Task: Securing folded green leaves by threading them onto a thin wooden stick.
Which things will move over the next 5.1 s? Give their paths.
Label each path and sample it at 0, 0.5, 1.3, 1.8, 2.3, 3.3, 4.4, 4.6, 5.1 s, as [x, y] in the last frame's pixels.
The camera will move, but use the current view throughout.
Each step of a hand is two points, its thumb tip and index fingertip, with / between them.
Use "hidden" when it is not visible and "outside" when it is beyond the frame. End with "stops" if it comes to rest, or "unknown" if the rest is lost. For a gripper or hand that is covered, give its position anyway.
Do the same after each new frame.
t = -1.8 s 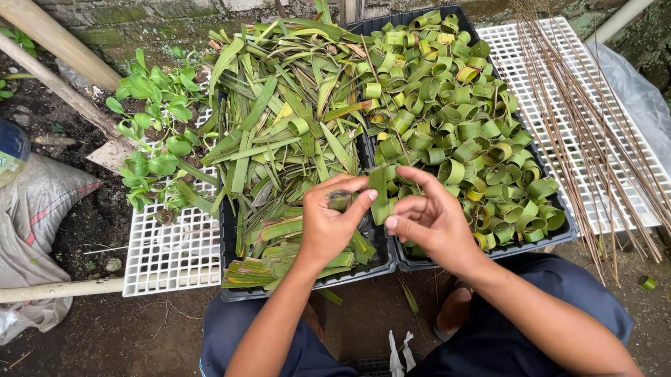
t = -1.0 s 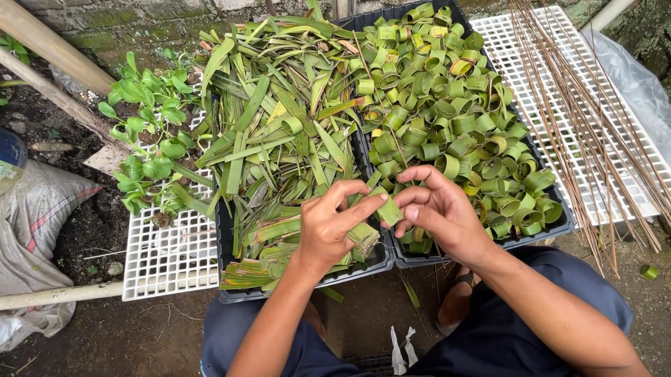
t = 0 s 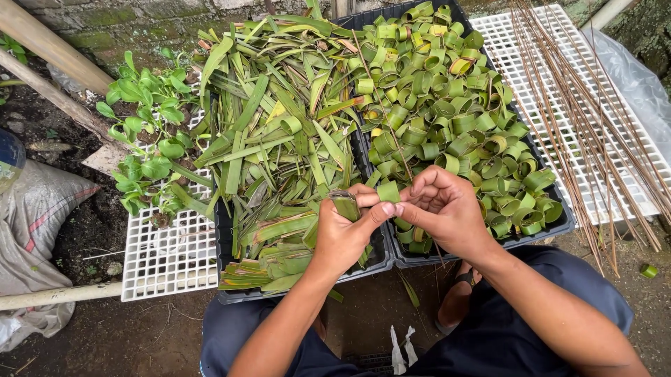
thin wooden stick: [396, 142] [396, 142] [390, 146] [494, 212] [529, 232] [528, 215] [518, 193] [524, 199] [528, 207]
bundle of green leaf strips: [344, 206] [343, 209] [309, 203] [341, 215] [360, 235] [349, 213] [357, 213] [362, 216] [366, 220]
green leaf strip: [388, 193] [385, 193] [345, 175] [377, 189] [385, 194] [394, 195] [396, 204] stops
left hand: [389, 205]/[390, 196] [389, 204]/[386, 194] [357, 184]/[357, 172] [382, 203]/[382, 198] [386, 205]/[391, 198] [387, 203]/[391, 204] [385, 206]/[392, 210] [387, 210]/[397, 212] [392, 216]/[398, 216]
right hand: [398, 210]/[413, 195] [398, 209]/[411, 194] [393, 248]/[390, 253] [415, 202]/[410, 204] [410, 205]/[407, 207] [410, 202]/[404, 203] [410, 205]/[404, 209] [412, 207]/[406, 213] [415, 212]/[411, 215]

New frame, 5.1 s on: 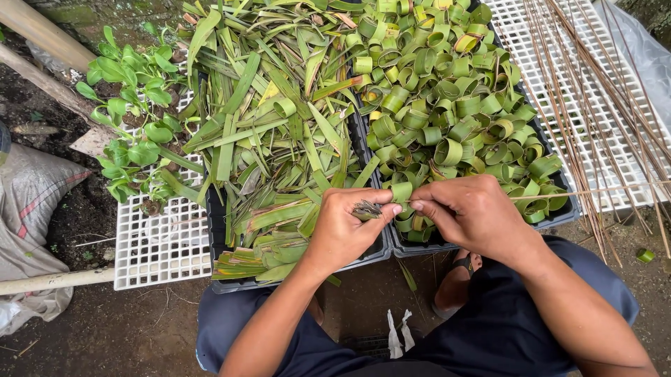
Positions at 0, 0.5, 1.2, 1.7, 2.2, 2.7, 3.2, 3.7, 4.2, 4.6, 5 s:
thin wooden stick: [537, 197] [533, 201] [521, 174] [566, 173] [410, 135] [396, 132] stops
bundle of green leaf strips: [365, 210] [367, 206] [341, 187] [394, 179] [306, 187] [360, 192] [389, 199] [342, 174] [361, 193] [331, 178] [339, 185]
green leaf strip: [402, 195] [398, 194] [384, 192] hidden hidden hidden hidden hidden hidden hidden hidden
green leaf strip: hidden hidden hidden hidden hidden hidden hidden [426, 153] [389, 218] [373, 188] [383, 181]
left hand: [393, 206]/[399, 206] [401, 204]/[400, 206] [386, 208]/[391, 193] [418, 183]/[410, 146] [293, 138]/[325, 134] [378, 182]/[392, 178] [411, 199]/[415, 212] [372, 181]/[371, 175] [391, 205]/[394, 201] [369, 177]/[366, 171] [376, 179]/[374, 170]
right hand: [417, 201]/[412, 205] [410, 203]/[406, 205] [429, 195]/[420, 197] [464, 170]/[460, 163] [400, 220]/[392, 235] [400, 195]/[397, 179] [397, 203]/[407, 185] [468, 143]/[485, 122] [416, 186]/[423, 141] [386, 223]/[376, 228] [394, 207]/[391, 179]

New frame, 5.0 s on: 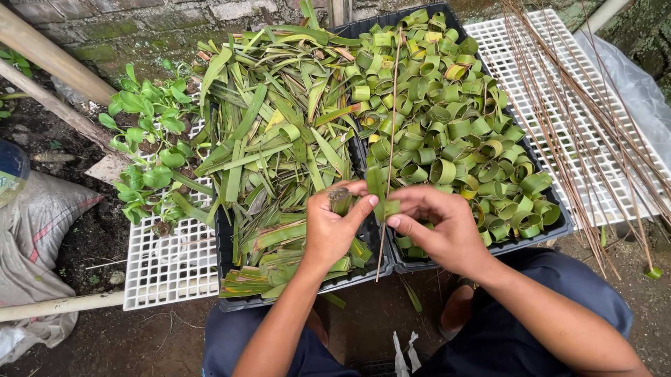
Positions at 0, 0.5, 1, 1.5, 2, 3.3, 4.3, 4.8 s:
thin wooden stick: [391, 153] [391, 153] [391, 153] [391, 153] [391, 153] [518, 214] [529, 239] [526, 235]
bundle of green leaf strips: [339, 201] [354, 217] [361, 227] [361, 228] [355, 212] [342, 218] [366, 247] [355, 231]
green leaf strip: [380, 197] [389, 213] [395, 213] [392, 213] [389, 194] [377, 194] [390, 209] [388, 193]
left hand: [374, 195]/[371, 187] [378, 204]/[390, 193] [380, 204]/[394, 203] [375, 203]/[390, 207] [390, 208]/[389, 198] [388, 202]/[391, 211] [383, 216]/[395, 210] [383, 210]/[384, 196]
right hand: [391, 221]/[387, 195] [394, 220]/[399, 184] [415, 210]/[409, 185] [399, 226]/[409, 192] [397, 214]/[411, 183] [419, 211]/[418, 209] [404, 215]/[403, 220] [406, 203]/[401, 205]

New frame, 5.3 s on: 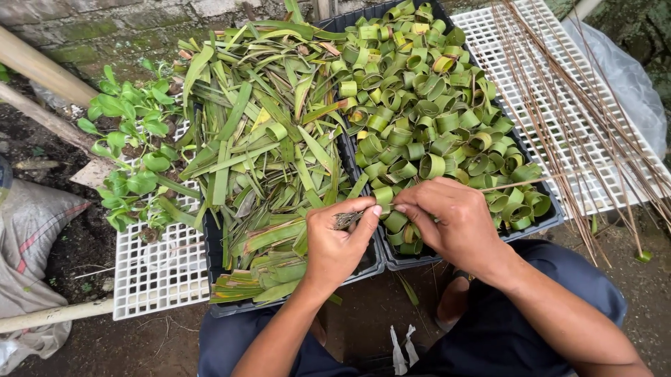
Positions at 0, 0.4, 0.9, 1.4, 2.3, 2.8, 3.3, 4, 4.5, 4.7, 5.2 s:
thin wooden stick: [514, 185] [505, 177] [498, 171] [505, 185] [519, 191] [524, 259] [529, 194] [554, 195] [440, 152] [401, 138] [403, 140]
bundle of green leaf strips: [347, 220] [350, 222] [351, 227] [352, 223] [356, 222] [355, 218] [350, 200] [389, 193] [354, 191] [305, 193] [363, 216]
green leaf strip: [384, 197] [388, 200] [390, 212] [387, 204] [387, 201] [362, 189] [360, 175] hidden hidden hidden hidden
left hand: [378, 205]/[382, 200] [380, 209]/[385, 206] [384, 218]/[387, 228] [376, 214]/[386, 214] [384, 214]/[386, 204] [360, 203]/[366, 192] [361, 195]/[363, 178] [399, 198]/[408, 186] [382, 186]/[391, 178] [341, 183]/[346, 165] [394, 224]/[392, 223]
right hand: [397, 200]/[392, 207] [396, 209]/[394, 210] [394, 217]/[390, 220] [402, 206]/[396, 212] [407, 208]/[402, 211] [405, 219]/[399, 222] [428, 190]/[425, 190] [452, 171]/[445, 169] [447, 173]/[429, 181] [407, 214]/[391, 226] [377, 221]/[381, 205]

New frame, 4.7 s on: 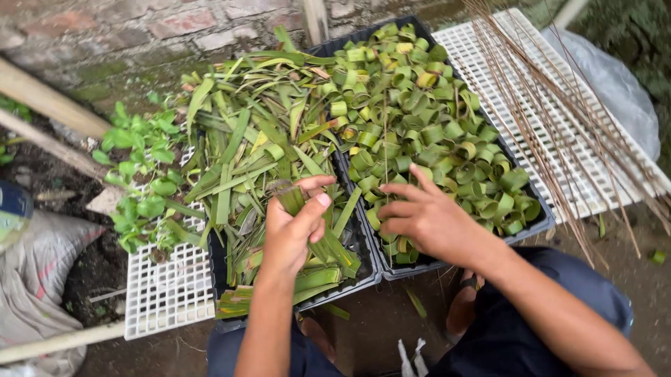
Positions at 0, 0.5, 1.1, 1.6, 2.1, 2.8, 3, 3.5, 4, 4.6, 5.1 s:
bundle of green leaf strips: [297, 207] [355, 227] [368, 226] [313, 209] [312, 209] [315, 215] [314, 217] [316, 214] [324, 226] [329, 229] [336, 237]
green leaf strip: hidden hidden hidden [396, 214] [354, 219] [352, 216] [352, 224] [354, 222] [363, 215] [367, 216] [365, 222]
left hand: [329, 196]/[333, 180] [384, 233]/[382, 232] [395, 235]/[394, 234] [348, 207]/[349, 209] [345, 209]/[345, 207] [341, 208]/[344, 202] [342, 208]/[345, 202] [347, 212]/[348, 202] [352, 210]/[354, 200] [352, 212]/[354, 200] [351, 215]/[359, 202]
right hand: [395, 222]/[381, 235] [366, 231]/[369, 216] [388, 204]/[386, 190] [411, 176]/[415, 155] [383, 219]/[369, 204] [365, 254]/[353, 255] [370, 246]/[355, 249] [368, 249]/[361, 254] [374, 227]/[371, 222] [378, 222]/[370, 219] [369, 224]/[368, 234]

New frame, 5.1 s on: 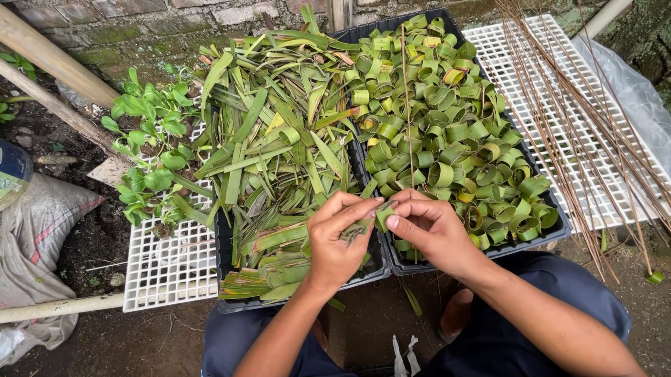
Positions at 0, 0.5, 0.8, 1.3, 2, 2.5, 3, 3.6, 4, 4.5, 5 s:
bundle of green leaf strips: [355, 229] [367, 247] [369, 255] [373, 261] [347, 229] [350, 226] [358, 238] [350, 239] [350, 238] [351, 234] [343, 224]
green leaf strip: [385, 217] [393, 218] [394, 227] [392, 229] [391, 215] [392, 208] [398, 211] [390, 210] [393, 211] [393, 207] [382, 207]
left hand: [372, 208]/[383, 195] [380, 219]/[387, 207] [382, 225]/[392, 216] [378, 218]/[396, 222] [392, 227]/[386, 226] [389, 220]/[387, 225] [392, 223]/[397, 222] [385, 217]/[391, 223] [387, 214]/[393, 222] [396, 221]/[397, 211] [382, 218]/[384, 210]
right hand: [388, 219]/[385, 230] [389, 224]/[392, 237] [394, 228]/[388, 239] [403, 233]/[388, 241] [399, 226]/[389, 233] [400, 222]/[396, 216] [403, 218]/[399, 210] [393, 220]/[392, 203] [397, 222]/[396, 208] [401, 214]/[395, 202] [392, 221]/[391, 219]

